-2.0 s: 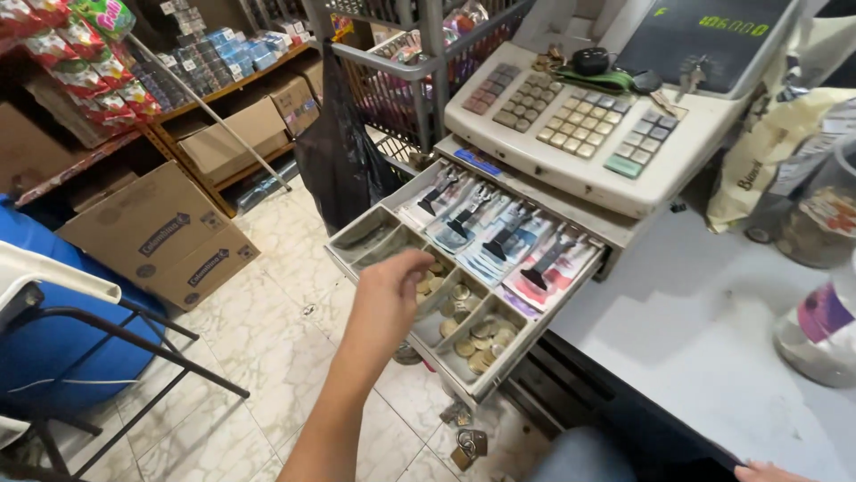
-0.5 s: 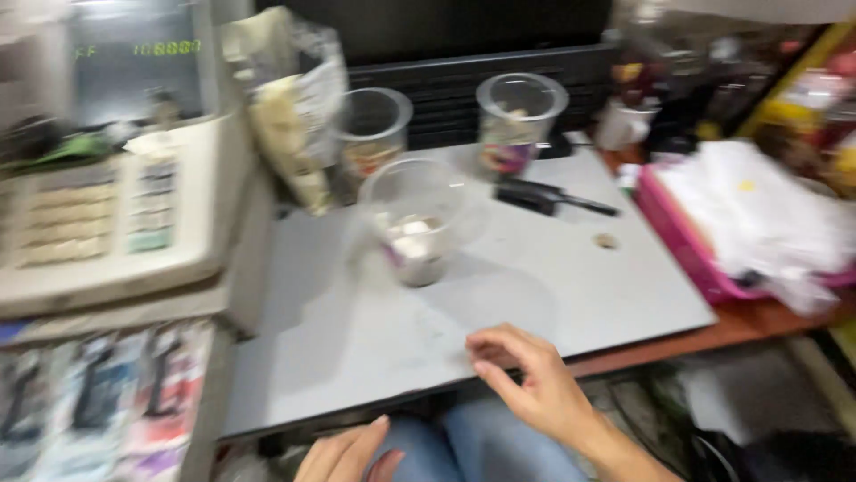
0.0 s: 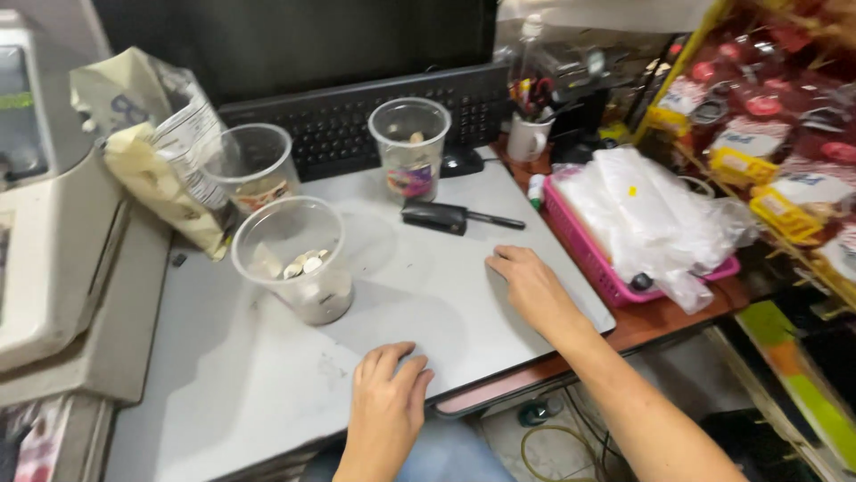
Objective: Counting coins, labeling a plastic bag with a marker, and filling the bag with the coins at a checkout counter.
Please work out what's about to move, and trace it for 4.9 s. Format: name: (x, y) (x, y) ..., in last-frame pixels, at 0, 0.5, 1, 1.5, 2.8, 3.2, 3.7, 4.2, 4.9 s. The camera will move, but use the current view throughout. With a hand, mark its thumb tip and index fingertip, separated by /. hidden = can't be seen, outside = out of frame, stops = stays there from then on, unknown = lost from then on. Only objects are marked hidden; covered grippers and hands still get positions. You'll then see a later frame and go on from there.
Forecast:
gold coin with silver rim: (462, 299) (436, 328) (438, 327) (444, 322) (438, 341) (438, 341) (438, 341) (428, 361) (396, 378)
gold coin with silver rim: hidden hidden hidden hidden (428, 338) (423, 347) (417, 349) (411, 352) (391, 381)
left hand: (428, 375)/(424, 366) (433, 371)/(428, 364) (439, 362)/(435, 352) (441, 357)/(439, 334) (437, 354)/(425, 335) (433, 362)/(421, 343) (432, 366)/(426, 338) (430, 437)/(426, 425) (403, 419)/(420, 422)
right hand: (529, 286)/(490, 259) (448, 325)/(436, 319) (448, 327)/(431, 311) (457, 323)/(435, 293) (466, 361)/(457, 306) (460, 381)/(453, 317) (460, 365)/(457, 306) (444, 410)/(433, 364) (418, 435)/(395, 388)

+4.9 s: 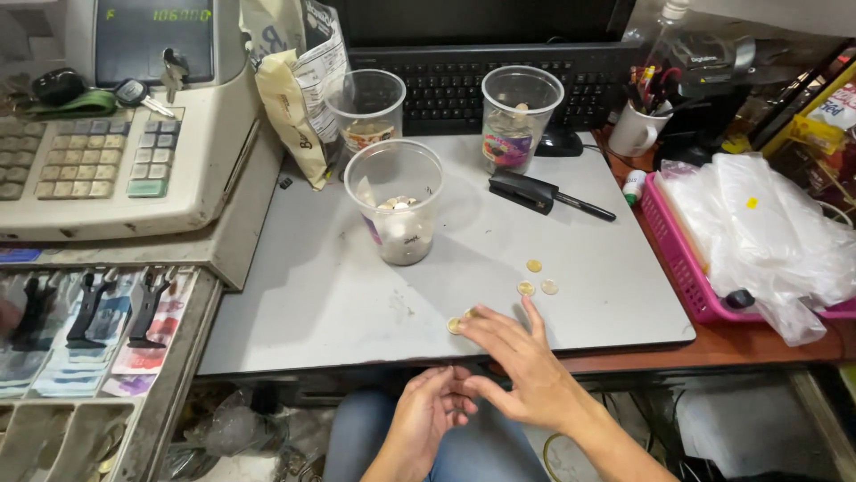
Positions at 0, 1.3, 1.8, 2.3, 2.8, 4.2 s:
silver coin: (548, 287) (548, 287) (548, 287) (508, 312) stops
gold coin with silver rim: (526, 288) (526, 288) (442, 399) (443, 406) stops
gold coin with silver rim: (468, 316) hidden hidden hidden hidden (433, 421)
left hand: (452, 368)/(466, 376) (449, 371)/(465, 382) (448, 373)/(465, 384) (452, 367)/(466, 371) (452, 370)/(464, 375) (431, 382)/(464, 357)
right hand: (470, 379)/(457, 332) (496, 367)/(506, 305) (499, 380)/(500, 323) (507, 357)/(507, 311) (512, 352)/(515, 304) (517, 350)/(515, 308)

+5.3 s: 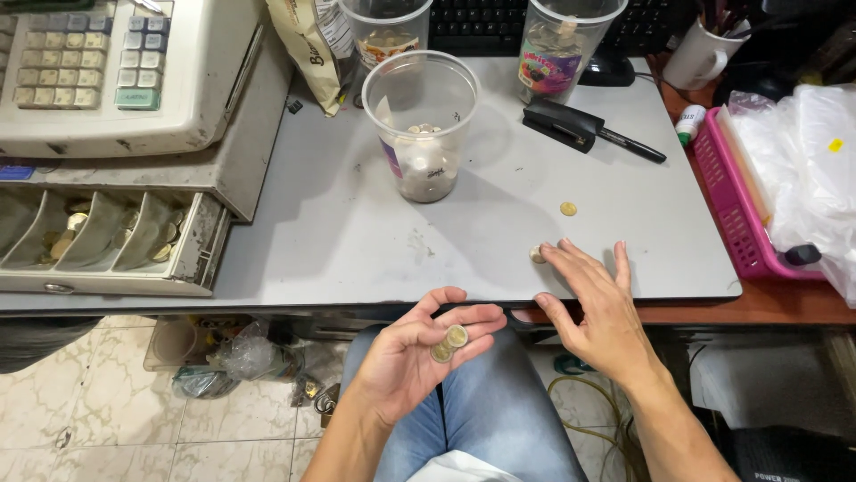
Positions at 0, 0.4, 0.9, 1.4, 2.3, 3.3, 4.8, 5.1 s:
silver coin: (538, 254) (538, 254) (538, 254) (482, 305) hidden hidden hidden hidden
gold coin with silver rim: (456, 336) (453, 332) (466, 346) (474, 348) hidden hidden hidden hidden
left hand: (448, 342)/(463, 300) (453, 348)/(458, 302) (478, 321)/(480, 325) (470, 319)/(487, 323) (377, 358)/(374, 323) (84, 247)/(87, 234) (128, 374)/(107, 365) (454, 285)/(457, 275)
right hand: (540, 298)/(542, 252) (538, 298)/(541, 254) (534, 296)/(551, 241) (497, 343)/(487, 295) (375, 370)/(356, 352) (121, 233)/(114, 191) (371, 284)/(368, 263) (558, 270)/(553, 250)

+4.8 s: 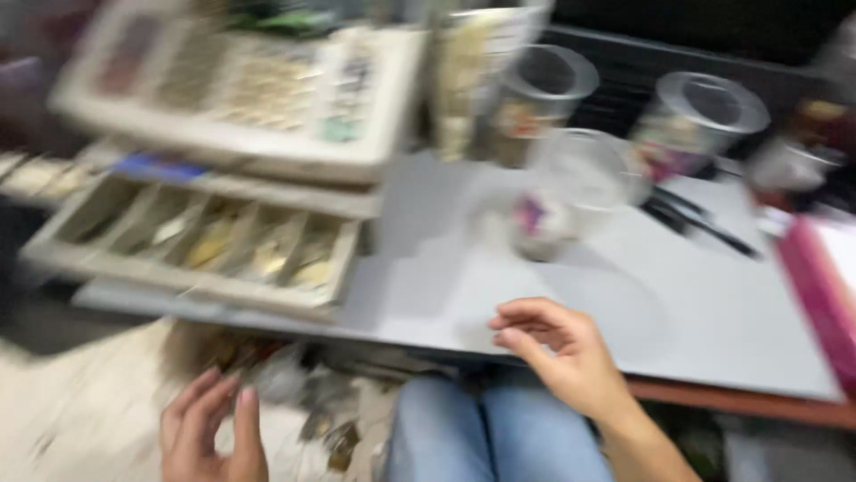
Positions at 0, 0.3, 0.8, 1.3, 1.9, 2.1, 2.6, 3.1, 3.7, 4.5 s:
clear plastic bag: outside outside outside outside outside outside outside (692, 360) (640, 304) (660, 291)
black marker: (720, 234) (720, 234) (720, 234) (720, 234) (720, 234) (720, 234) (720, 234) (720, 234) (714, 223) (743, 308)
left hand: (248, 388)/(232, 376) (599, 353)/(604, 343) outside outside outside outside outside (647, 300)/(645, 268) (628, 328)/(617, 305) (721, 354)/(668, 354)
right hand: (505, 337)/(500, 315) (696, 353)/(690, 333) outside outside outside outside outside (751, 359)/(758, 322) (728, 224)/(734, 200) (715, 312)/(700, 302)

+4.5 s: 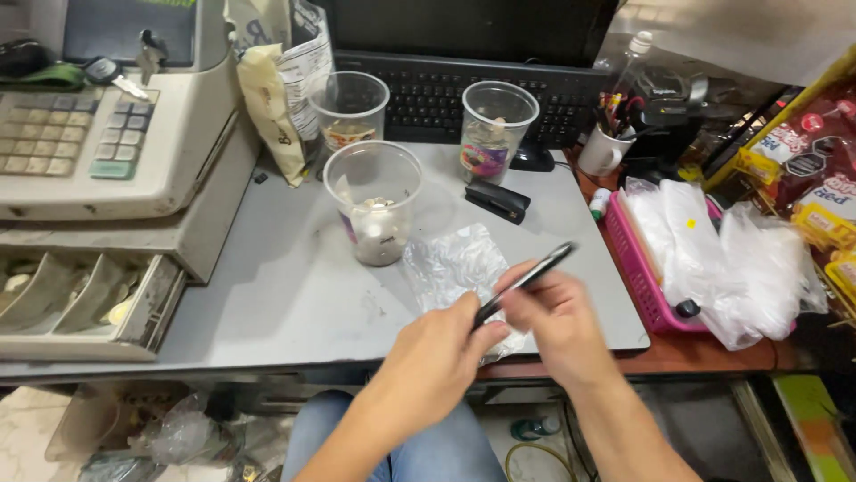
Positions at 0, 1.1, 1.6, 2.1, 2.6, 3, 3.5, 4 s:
black marker: (522, 284) (527, 262) (521, 271) (521, 269) (521, 264) (521, 266) (522, 266) (529, 263)
left hand: (502, 329)/(471, 338) (487, 311)/(461, 270) (482, 322)/(457, 267) stops
right hand: (500, 292)/(494, 285) (494, 270)/(500, 271) (489, 283)/(498, 286) (490, 278)/(497, 280) (490, 270)/(495, 274) (489, 270)/(496, 274) (492, 272)/(499, 273) (501, 266)/(505, 269)

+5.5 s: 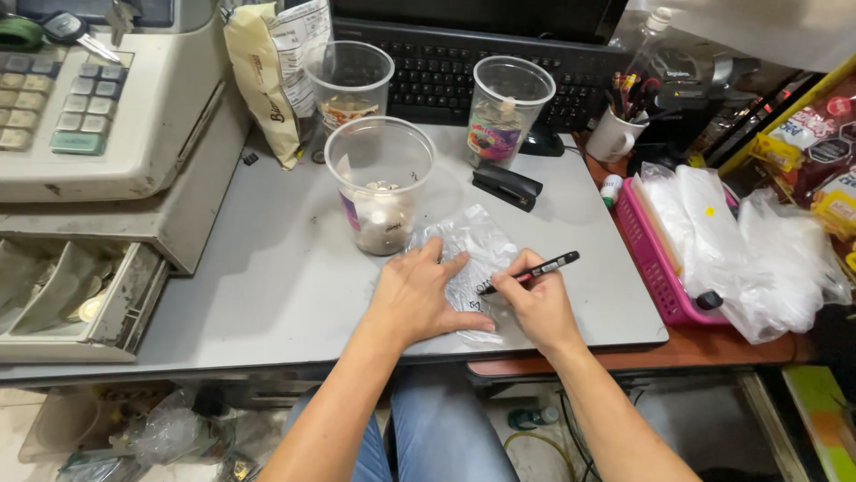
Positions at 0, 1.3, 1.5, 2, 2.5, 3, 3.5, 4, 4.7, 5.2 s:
clear plastic bag: (475, 272) (473, 269) (474, 269) (475, 275) (486, 289) (486, 289) (486, 289) (495, 309) (496, 331) (497, 340)
black marker: (531, 273) (533, 274) (544, 270) (560, 267) (558, 300) (584, 297) (581, 270) (567, 232) stops
left hand: (493, 331)/(465, 259) (491, 331)/(463, 259) (491, 331)/(463, 259) (491, 328)/(463, 231) (452, 300)/(491, 251) (506, 308)/(505, 257) (557, 267)/(526, 223) (448, 252)/(460, 217) (482, 265)/(461, 250) (425, 271)/(438, 288)
right hand: (494, 275)/(505, 280) (497, 280)/(509, 285) (506, 272)/(517, 278) (522, 260)/(533, 267) (494, 291)/(496, 290) (515, 286)/(513, 287) (533, 263)/(535, 278) (551, 237)/(558, 250) (468, 284)/(481, 254) (502, 266)/(465, 282)

